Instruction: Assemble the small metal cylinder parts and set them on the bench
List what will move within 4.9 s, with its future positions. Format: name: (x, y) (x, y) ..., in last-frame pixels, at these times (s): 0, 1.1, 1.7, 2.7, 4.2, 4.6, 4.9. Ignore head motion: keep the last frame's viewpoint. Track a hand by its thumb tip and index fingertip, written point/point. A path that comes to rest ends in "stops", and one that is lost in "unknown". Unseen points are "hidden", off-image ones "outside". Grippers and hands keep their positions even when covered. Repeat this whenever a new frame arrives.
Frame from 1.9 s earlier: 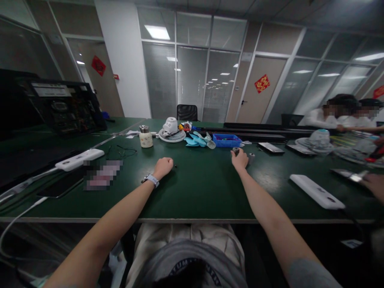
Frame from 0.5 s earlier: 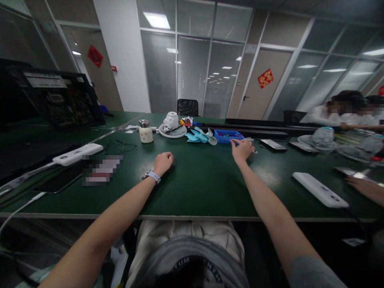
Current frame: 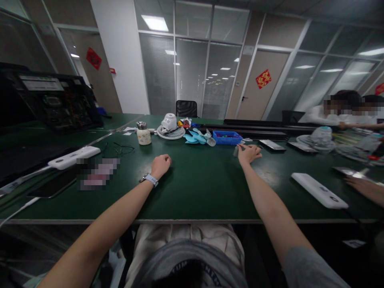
small metal cylinder: hidden hidden (252, 155) (187, 165) (198, 163) (212, 151) (247, 155)
left hand: (168, 160)/(171, 164) (169, 161)/(172, 164) (169, 161)/(172, 165) (185, 161)/(185, 155) (171, 156)/(174, 162) stops
right hand: (240, 145)/(241, 146) (240, 145)/(241, 147) (247, 155)/(254, 154) (180, 169)/(179, 165) (199, 156)/(197, 160) (208, 152)/(213, 150) (244, 155)/(250, 151)

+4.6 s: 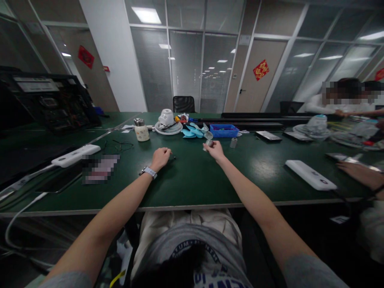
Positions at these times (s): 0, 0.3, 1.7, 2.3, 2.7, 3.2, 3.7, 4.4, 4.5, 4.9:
small metal cylinder: (233, 143) (233, 143) (233, 143) (233, 143) (233, 143) (234, 142) (188, 152) (183, 155) (186, 156) (193, 151)
small metal cylinder: (209, 143) (243, 145) (247, 147) stops
left hand: (169, 150)/(172, 155) (171, 150)/(172, 157) (168, 150)/(168, 154) (168, 151)/(168, 153) (168, 153)/(168, 152) (168, 152)/(171, 157) (179, 151)/(178, 148) (177, 146)/(174, 142) (174, 148)/(171, 143) (175, 154)/(175, 150)
right hand: (204, 145)/(210, 142) (240, 146)/(246, 142) (245, 136)/(247, 137) (249, 139)/(250, 141) (242, 138)/(247, 136) (232, 143)/(238, 144) (187, 156)/(191, 154) (179, 160)/(182, 157) (182, 160)/(184, 157) (195, 150)/(191, 149)

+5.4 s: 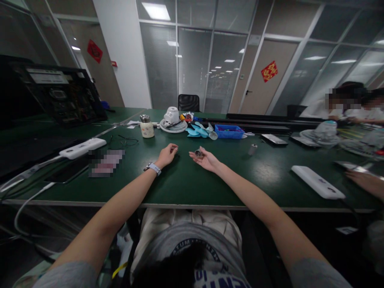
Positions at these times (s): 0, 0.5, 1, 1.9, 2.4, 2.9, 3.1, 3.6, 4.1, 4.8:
small metal cylinder: (199, 153) (201, 153) (200, 152) (240, 146) stops
small dark metal insert: hidden hidden hidden hidden (178, 156) (184, 150) (228, 131) (240, 139) (239, 139) hidden
right hand: (200, 148)/(196, 150) (202, 147)/(195, 151) (201, 147)/(195, 151) (236, 146)/(240, 144) (218, 147)/(226, 138) (187, 147)/(187, 149) (227, 132)/(227, 134) (241, 138)/(242, 140) (240, 138)/(241, 140) (241, 150)/(248, 150)

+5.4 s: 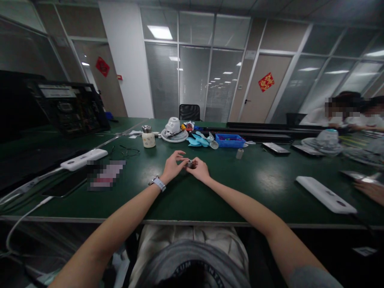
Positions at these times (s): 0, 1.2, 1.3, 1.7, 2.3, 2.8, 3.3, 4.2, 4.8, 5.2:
small metal cylinder: (191, 164) (203, 161) (203, 162) (204, 162) (205, 162) (202, 161) (202, 161) (205, 160) stops
left hand: (189, 161)/(186, 154) (178, 156)/(177, 153) (178, 156)/(176, 153) (175, 155)/(175, 154) (171, 157)/(176, 159) (172, 157)/(176, 159) (172, 157)/(176, 159) (174, 159)/(178, 159) stops
right hand: (185, 168)/(191, 165) (206, 156)/(200, 156) (206, 156)/(200, 157) (207, 157)/(201, 158) (208, 157)/(200, 158) (199, 159)/(199, 158) (197, 165)/(198, 156) (204, 159)/(203, 155) (210, 158)/(206, 158) (207, 159)/(203, 160)

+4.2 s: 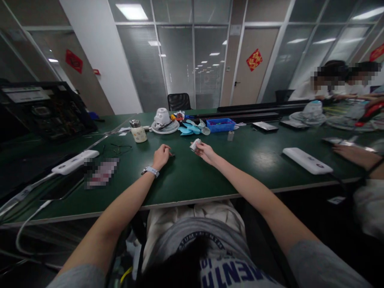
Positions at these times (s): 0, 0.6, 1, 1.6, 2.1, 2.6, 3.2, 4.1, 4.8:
small metal cylinder: (196, 145) (199, 147) (196, 148) (196, 149) (197, 149) (197, 152) (196, 150) (245, 138) (242, 138)
right hand: (195, 144)/(194, 141) (202, 143)/(198, 144) (199, 144)/(195, 146) (197, 145)/(193, 147) (198, 146)/(194, 147) (196, 146)/(194, 148) (194, 146)/(193, 147) (240, 138)/(244, 137) (172, 157)/(174, 155)

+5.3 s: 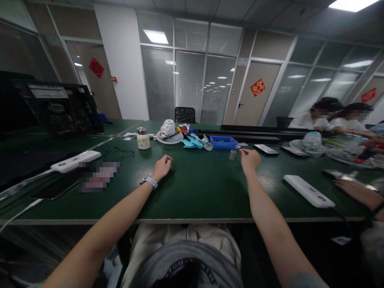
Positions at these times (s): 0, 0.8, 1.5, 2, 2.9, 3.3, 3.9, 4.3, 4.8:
small metal cylinder: (232, 154) (232, 154) (225, 154) (185, 165) (188, 165) (192, 163) (191, 163) (189, 167) (186, 167)
left hand: (169, 161)/(172, 160) (170, 162)/(173, 161) (173, 162)/(175, 162) (183, 161)/(181, 155) (176, 167)/(173, 160) (175, 159)/(172, 158) (168, 159)/(170, 165) stops
right hand: (240, 150)/(240, 150) (247, 154)/(249, 154) (222, 156)/(224, 152) (180, 170)/(182, 160) (186, 166)/(187, 162) (195, 159)/(189, 162) (192, 161)/(189, 160) (191, 169)/(187, 162) (190, 169)/(186, 163)

